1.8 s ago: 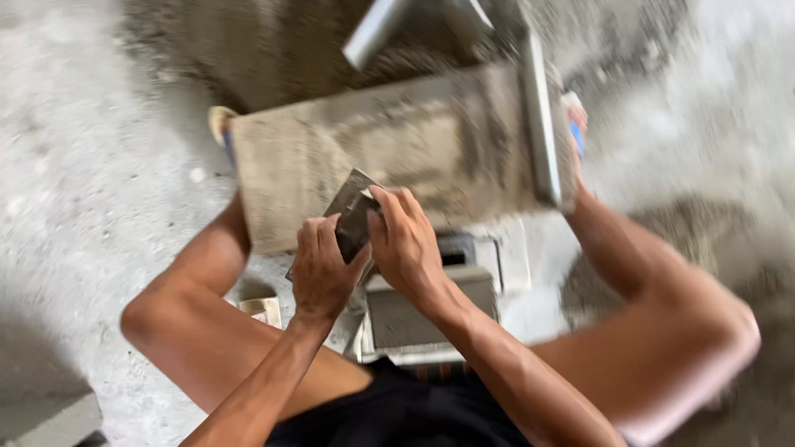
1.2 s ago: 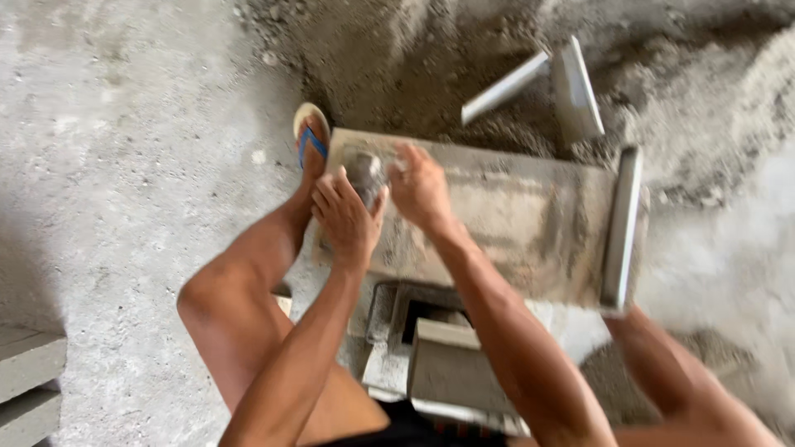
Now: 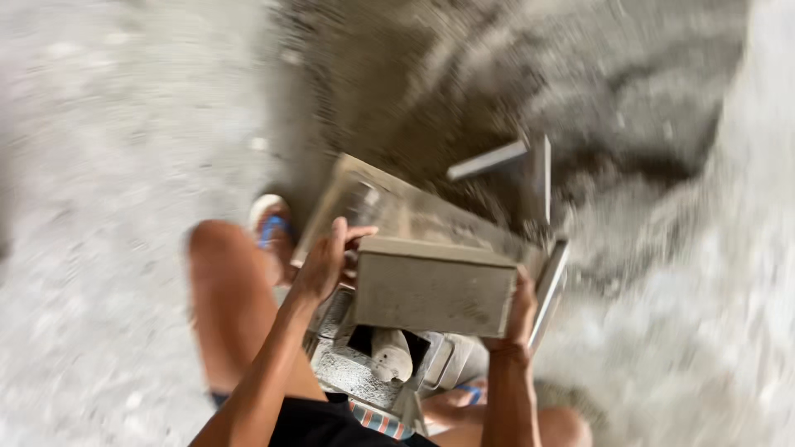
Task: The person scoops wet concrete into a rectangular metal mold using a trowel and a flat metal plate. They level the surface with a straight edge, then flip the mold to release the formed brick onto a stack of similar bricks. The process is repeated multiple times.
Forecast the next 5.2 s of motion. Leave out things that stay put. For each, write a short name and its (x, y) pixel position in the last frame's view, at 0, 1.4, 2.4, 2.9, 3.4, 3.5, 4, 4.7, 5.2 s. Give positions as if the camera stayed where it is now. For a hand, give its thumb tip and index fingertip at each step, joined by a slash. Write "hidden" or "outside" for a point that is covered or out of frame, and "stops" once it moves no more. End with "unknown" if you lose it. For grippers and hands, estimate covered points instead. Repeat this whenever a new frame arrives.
fresh concrete brick: (432, 292) hidden outside outside outside outside outside hidden hidden

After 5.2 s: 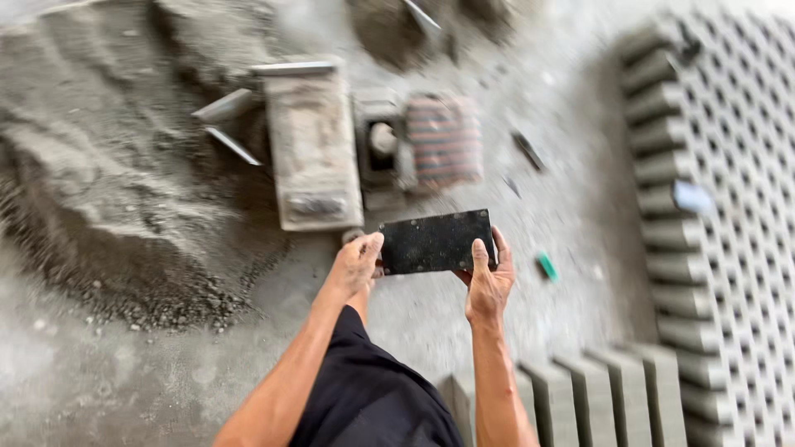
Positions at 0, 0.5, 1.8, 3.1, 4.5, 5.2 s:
black rectangular base plate: (436, 242) (288, 103) (281, 135) (315, 139) stops
rectangular metal mold with handles: (380, 143) (380, 143) (380, 143) (380, 143) (311, 137) (310, 136)
left hand: (381, 239)/(384, 246) (245, 123)/(263, 143) (284, 144)/(276, 167) (373, 162)/(378, 165) (304, 195)/(310, 191) (238, 151)/(238, 154)
right hand: (483, 241)/(498, 229) (316, 64)/(318, 55) (282, 113)/(269, 105) (378, 105)/(376, 104) (290, 82)/(294, 91) (231, 112)/(232, 108)

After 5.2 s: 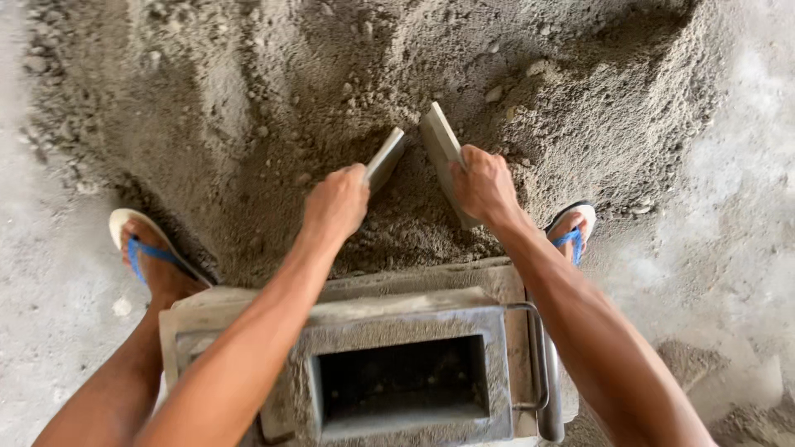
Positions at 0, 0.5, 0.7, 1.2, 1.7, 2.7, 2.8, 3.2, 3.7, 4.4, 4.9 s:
metal scraper plate: (383, 164) (386, 148) (291, 194) (330, 188) (304, 169) (393, 297) (400, 338) (330, 175) (322, 148) (257, 190) (247, 351)
wide metal scraper plate: (447, 159) (454, 153) (456, 174) (438, 178) (467, 152) (470, 351) outside (461, 297) (363, 240) (362, 248) (332, 349)
left hand: (366, 189)/(362, 183) (350, 174)/(348, 174) (273, 214)/(268, 214) (328, 212)/(329, 216) (302, 240)/(302, 225) (344, 373)/(357, 356) (343, 399)/(385, 369) (299, 251)/(296, 229) (302, 177)/(297, 162) (237, 217)/(231, 219) (257, 438)/(246, 405)
right hand: (460, 174)/(469, 174) (466, 166)/(479, 179) (470, 189)/(486, 202) (434, 189)/(429, 212) (474, 204)/(466, 211) outside outside (508, 347)/(498, 336) (378, 240)/(387, 245) (364, 252)/(372, 254) (367, 379)/(367, 379)

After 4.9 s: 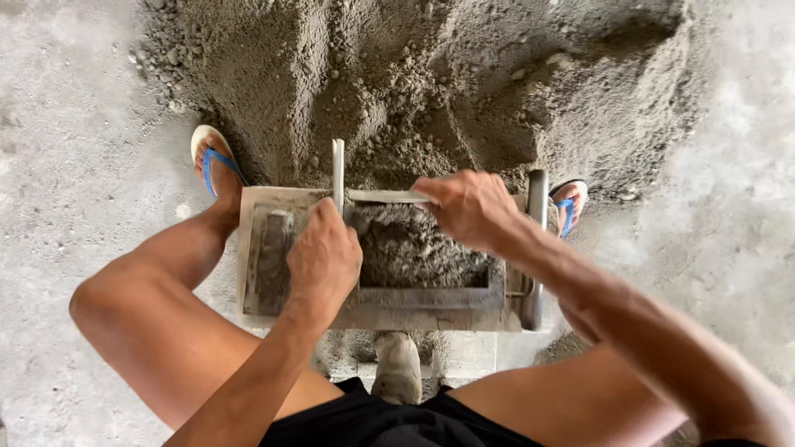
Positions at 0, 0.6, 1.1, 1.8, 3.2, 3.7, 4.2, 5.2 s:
metal scraper plate: (338, 184) (391, 232) (453, 249) (395, 225) (438, 104) (422, 132) stops
wide metal scraper plate: (395, 197) (464, 239) (444, 289) (473, 222) (484, 98) (493, 124) stops
wooden tamper block: hidden hidden hidden hidden hidden hidden (190, 437) (122, 376)
left hand: (344, 232)/(333, 219) (398, 293)/(384, 264) (413, 254)/(442, 245) (398, 288)/(383, 257) (424, 129)/(417, 111) (327, 216)/(327, 227) (184, 254)/(186, 247) (133, 374)/(114, 360)
right hand: (427, 200)/(423, 209) (483, 285)/(480, 246) (496, 285)/(473, 276) (501, 275)/(496, 247) (496, 136)/(506, 120) (547, 239)/(542, 239) (452, 228)/(454, 230) (124, 349)/(122, 330)

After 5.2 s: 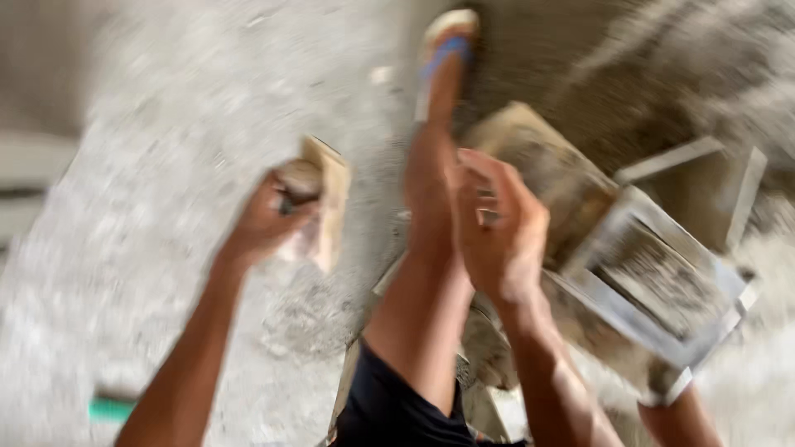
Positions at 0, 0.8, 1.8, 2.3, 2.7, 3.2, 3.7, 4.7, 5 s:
steel pipe: hidden (677, 313) (685, 352) (787, 371) outside (746, 342) (676, 341) (715, 307) (715, 307)
wooden tamper block: (311, 201) (724, 293) (678, 281) (674, 273) (672, 267) (666, 274) (675, 279) (683, 284) (735, 284)
left hand: (326, 206)/(303, 181) (743, 344)/(747, 291) (603, 286)/(662, 228) (600, 285)/(653, 227) (601, 290)/(651, 228) (600, 295)/(649, 231) (609, 299)/(651, 231) (686, 328)/(701, 283) (675, 302)/(714, 273)
right hand: (455, 185)/(457, 165) (689, 308)/(709, 315) (770, 329)/(717, 340) outside outside outside/(770, 360) (764, 341)/(708, 362) (764, 351)/(762, 318) (781, 352)/outside

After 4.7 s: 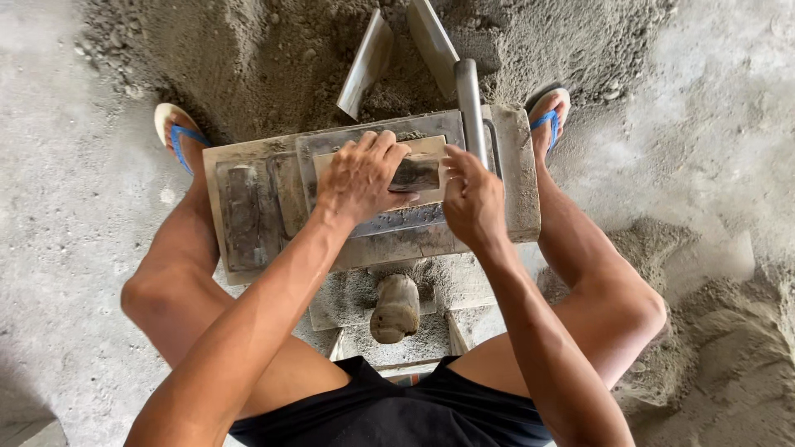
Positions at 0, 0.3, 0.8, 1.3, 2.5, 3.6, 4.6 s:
wooden tamper block: (391, 174) (377, 162) (81, 375) (181, 357) hidden hidden hidden
thin flat metal scoop sheet: (635, 363) (635, 363) (635, 363) (635, 363) (635, 363) (570, 376) (484, 250)
left hand: (421, 204)/(401, 161) (387, 197)/(379, 157) (115, 355)/(84, 346) (192, 290)/(172, 287) (646, 197)/(639, 152) (729, 388)/(686, 366) (348, 206)/(343, 175)
right hand: (462, 180)/(446, 154) (424, 191)/(408, 151) (109, 374)/(78, 346) (138, 339)/(110, 313) (743, 358)/(761, 346) (562, 368)/(556, 375) (489, 260)/(509, 250)

